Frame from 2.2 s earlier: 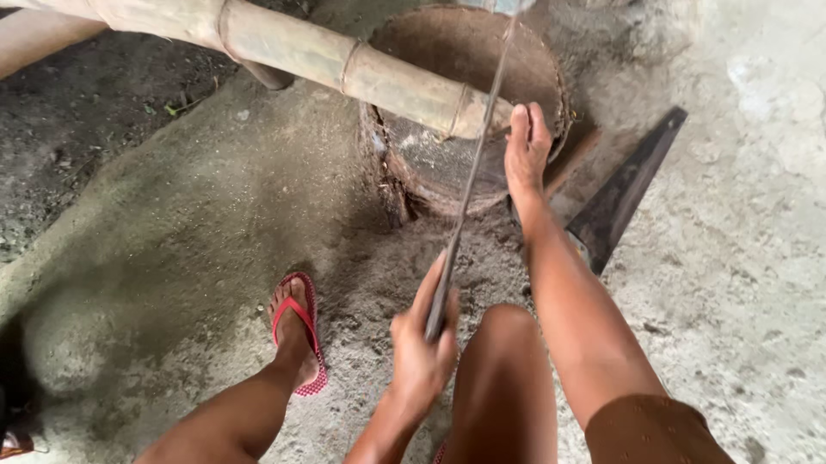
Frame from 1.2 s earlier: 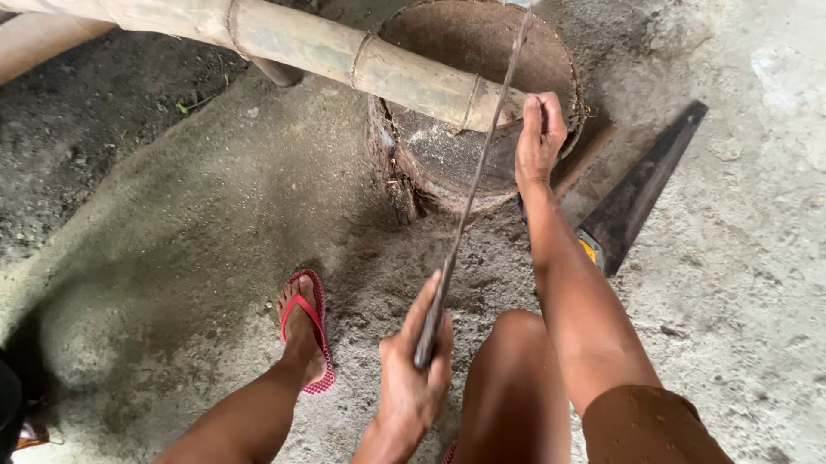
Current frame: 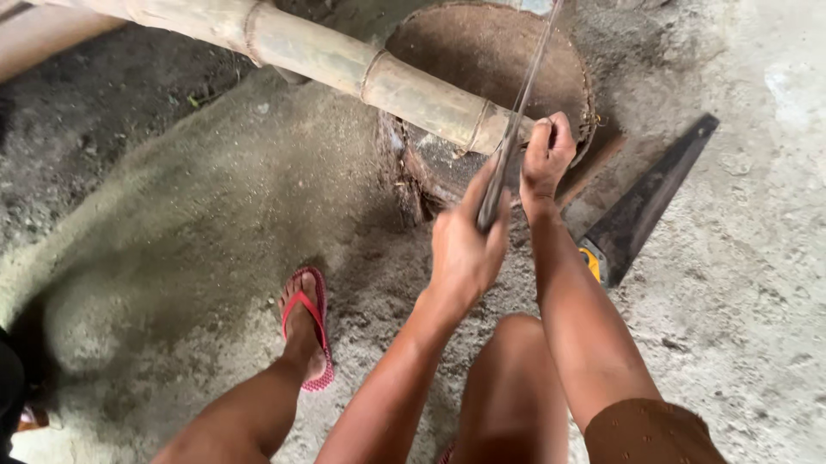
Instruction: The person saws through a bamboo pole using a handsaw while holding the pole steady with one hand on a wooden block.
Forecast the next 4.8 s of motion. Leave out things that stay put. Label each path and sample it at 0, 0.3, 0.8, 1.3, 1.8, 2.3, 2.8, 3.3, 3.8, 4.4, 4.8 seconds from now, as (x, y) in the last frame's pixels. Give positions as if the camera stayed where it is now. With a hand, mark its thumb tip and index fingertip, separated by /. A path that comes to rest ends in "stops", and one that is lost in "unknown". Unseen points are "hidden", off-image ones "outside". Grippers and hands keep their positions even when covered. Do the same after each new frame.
pale bamboo pole: (281, 40) (281, 34) (282, 47) (285, 36) (266, 58) (273, 31) (266, 21) (270, 34) (268, 22) stops
hacksaw with blue blade: (523, 101) (502, 130) (493, 153) (488, 165) (503, 168) (521, 180) (541, 122) (532, 79) (528, 112) (496, 213) (495, 217)
left hand: (501, 200)/(486, 159) (478, 232)/(467, 189) (466, 273)/(447, 232) (460, 292)/(447, 247) (483, 307)/(466, 243) (409, 109)/(433, 88) (420, 114)/(437, 80) (405, 115)/(430, 87) (398, 116)/(427, 85) (412, 96)/(429, 75) (409, 106)/(424, 80)
right hand: (546, 121)/(541, 135) (547, 119)/(543, 135) (547, 119)/(545, 141) (550, 111)/(544, 123) (411, 328)/(489, 259) (470, 316)/(498, 294) (516, 216)/(521, 230) (509, 166)/(517, 161) (488, 205)/(494, 210) (435, 332)/(463, 310) (434, 326)/(461, 308)

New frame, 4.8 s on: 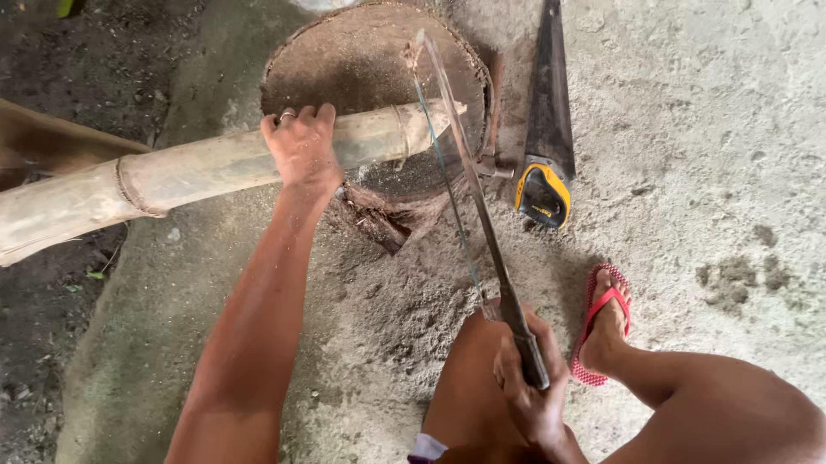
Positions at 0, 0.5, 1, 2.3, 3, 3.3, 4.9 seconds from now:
hacksaw with blue blade: (476, 201) (474, 187) (456, 156) (484, 198) (467, 161) (461, 144) (470, 148)
left hand: (326, 155)/(324, 125) (316, 157)/(322, 123) (314, 161)/(322, 129) (322, 170)/(323, 136) (317, 164)/(328, 135) (319, 160)/(328, 132) (328, 180)/(333, 136)
right hand: (496, 317)/(505, 288) (485, 274)/(488, 258) (484, 265)/(487, 244) (512, 329)/(519, 300) (482, 268)/(484, 249) (478, 244)/(480, 240) (484, 261)/(483, 244)

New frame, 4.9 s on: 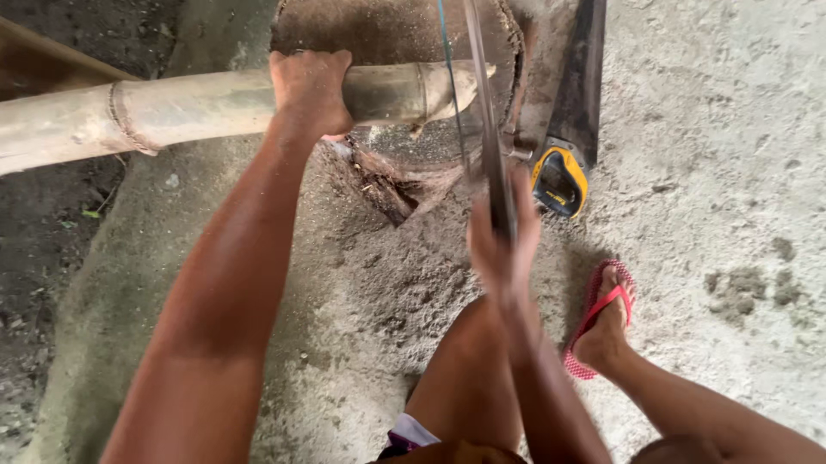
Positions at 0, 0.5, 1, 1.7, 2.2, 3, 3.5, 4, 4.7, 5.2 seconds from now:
pale bamboo pole: (155, 112) (163, 114) (168, 121) (157, 116) (167, 120) (170, 127) (172, 121) (172, 92) (171, 109) (175, 126)
hacksaw with blue blade: (484, 103) (490, 120) (491, 141) (486, 98) (488, 59) (500, 151) (498, 151) (491, 154) (506, 154) (484, 180)
left hand: (331, 128)/(340, 81) (338, 131)/(341, 78) (336, 129)/(345, 81) (336, 129)/(339, 77) (337, 130)/(344, 83) (339, 127)/(352, 85) (343, 136)/(350, 91) (327, 125)/(346, 73) (339, 124)/(345, 79) (305, 118)/(326, 90)
right hand: (486, 226)/(487, 208) (500, 221)/(496, 211) (502, 241)/(501, 232) (495, 213)/(501, 206) (493, 183)/(498, 171) (506, 272)/(519, 247) (499, 282)/(509, 258) (497, 291)/(508, 270) (515, 295)/(524, 260) (485, 308)/(500, 281)

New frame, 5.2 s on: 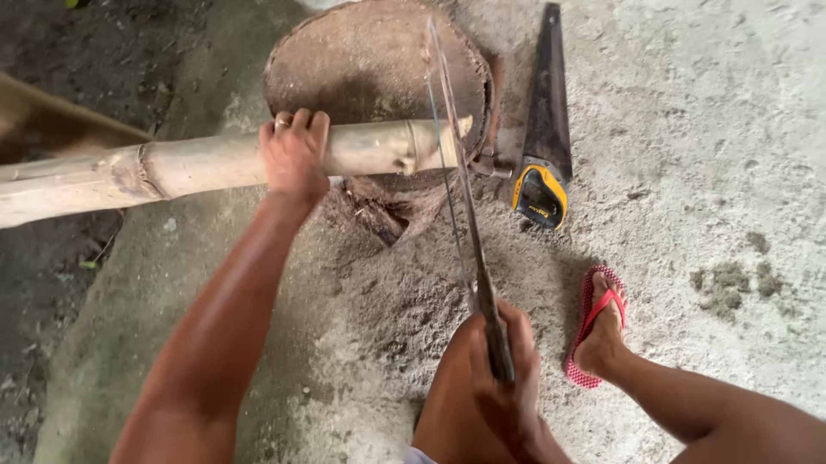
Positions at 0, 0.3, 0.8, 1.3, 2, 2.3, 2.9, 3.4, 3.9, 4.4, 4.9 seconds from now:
pale bamboo pole: (177, 168) (185, 161) (185, 167) (183, 170) (184, 168) (189, 172) (184, 175) (182, 176) (183, 180) (187, 191) (189, 195)
hacksaw with blue blade: (467, 200) (472, 92) (463, 103) (503, 163) (492, 168) (490, 157) (494, 183) (486, 166) (471, 145) (461, 114) (456, 100)
left hand: (299, 153)/(317, 127) (322, 160)/(329, 117) (315, 163)/(325, 122) (311, 176)/(326, 129) (319, 172)/(327, 133) (320, 172)/(330, 131) (319, 174)/(330, 125) (318, 173)/(328, 124) (318, 170)/(324, 132) (321, 175)/(329, 128) (322, 181)/(325, 140)
right hand: (477, 321)/(489, 294) (472, 195)/(473, 176) (472, 214)/(476, 206) (508, 298)/(518, 264) (501, 280)/(508, 250) (495, 268)/(502, 240) (504, 286)/(509, 258) (491, 274)/(499, 247) (493, 260)/(497, 228) (482, 223)/(488, 199) (470, 201)/(476, 179)

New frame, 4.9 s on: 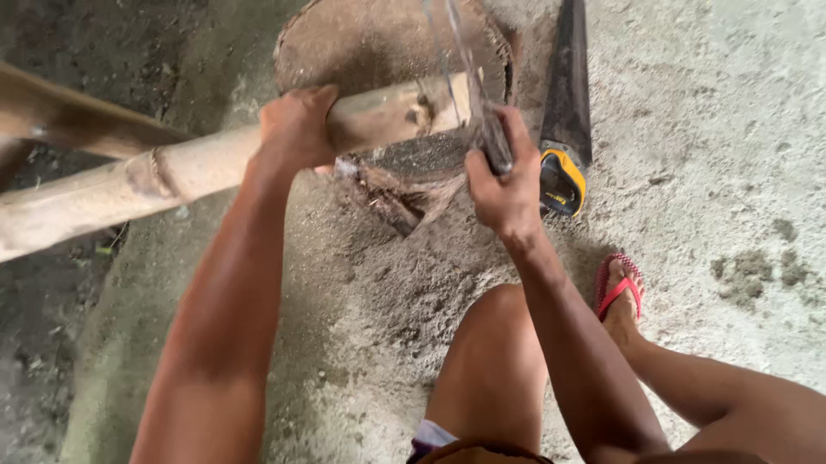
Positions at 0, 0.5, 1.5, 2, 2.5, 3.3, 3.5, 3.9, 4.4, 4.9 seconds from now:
hacksaw with blue blade: (467, 64) (472, 82) (500, 121) (497, 153) (508, 188) (486, 106) (531, 176) (514, 158) (520, 161) (467, 44)
left hand: (327, 154)/(330, 112) (322, 161)/(332, 103) (322, 163)/(331, 92) (321, 156)/(327, 90) (324, 162)/(331, 104) (327, 165)/(328, 95) (330, 159)/(331, 88) (335, 146)/(330, 94) (335, 144)/(330, 101) (339, 143)/(337, 99)
right hand: (482, 173)/(487, 150) (485, 197)/(492, 172) (504, 229)/(515, 194) (511, 273)/(519, 235) (525, 317)/(529, 276) (507, 235)/(516, 197) (553, 328)/(563, 285) (543, 275)/(544, 236) (547, 294)/(553, 249) (482, 123)/(480, 94)

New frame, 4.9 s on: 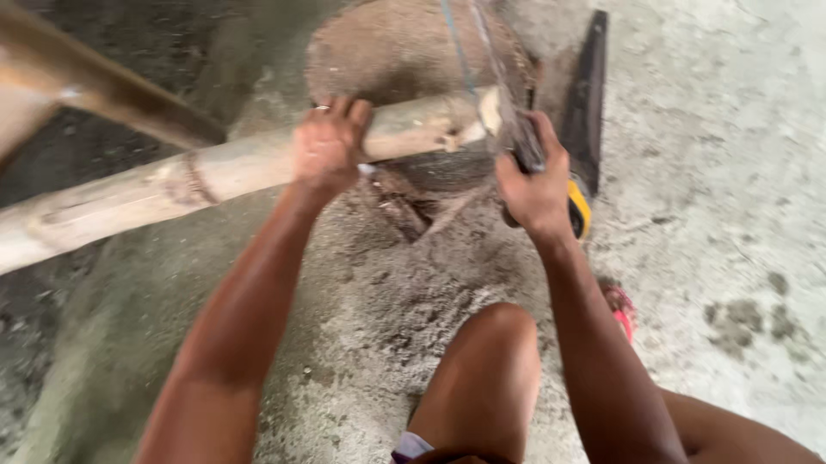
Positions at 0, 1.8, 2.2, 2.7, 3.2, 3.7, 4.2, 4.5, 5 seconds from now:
pale bamboo pole: (226, 170) (222, 157) (225, 151) (219, 148) (220, 158) (215, 146) (211, 156) (211, 163) (209, 155)
hacksaw with blue blade: (498, 77) (509, 120) (521, 137) (517, 141) (512, 130) (513, 157) (508, 162) (509, 193) (515, 169)
left hand: (359, 154)/(363, 112) (356, 113)/(348, 108) (412, 110)/(393, 132) (416, 115)/(401, 112) (413, 119)/(400, 115) (409, 113)/(394, 106) (410, 109)/(398, 105) (409, 110)/(396, 101) (412, 113)/(398, 91)
right hand: (504, 153)/(505, 126) (506, 219)/(525, 178) (508, 260)/(524, 216) (509, 279)/(518, 235) (504, 252)/(512, 228) (497, 281)/(523, 231) (496, 299)/(519, 255) (508, 322)/(532, 269) (515, 280)/(536, 228)

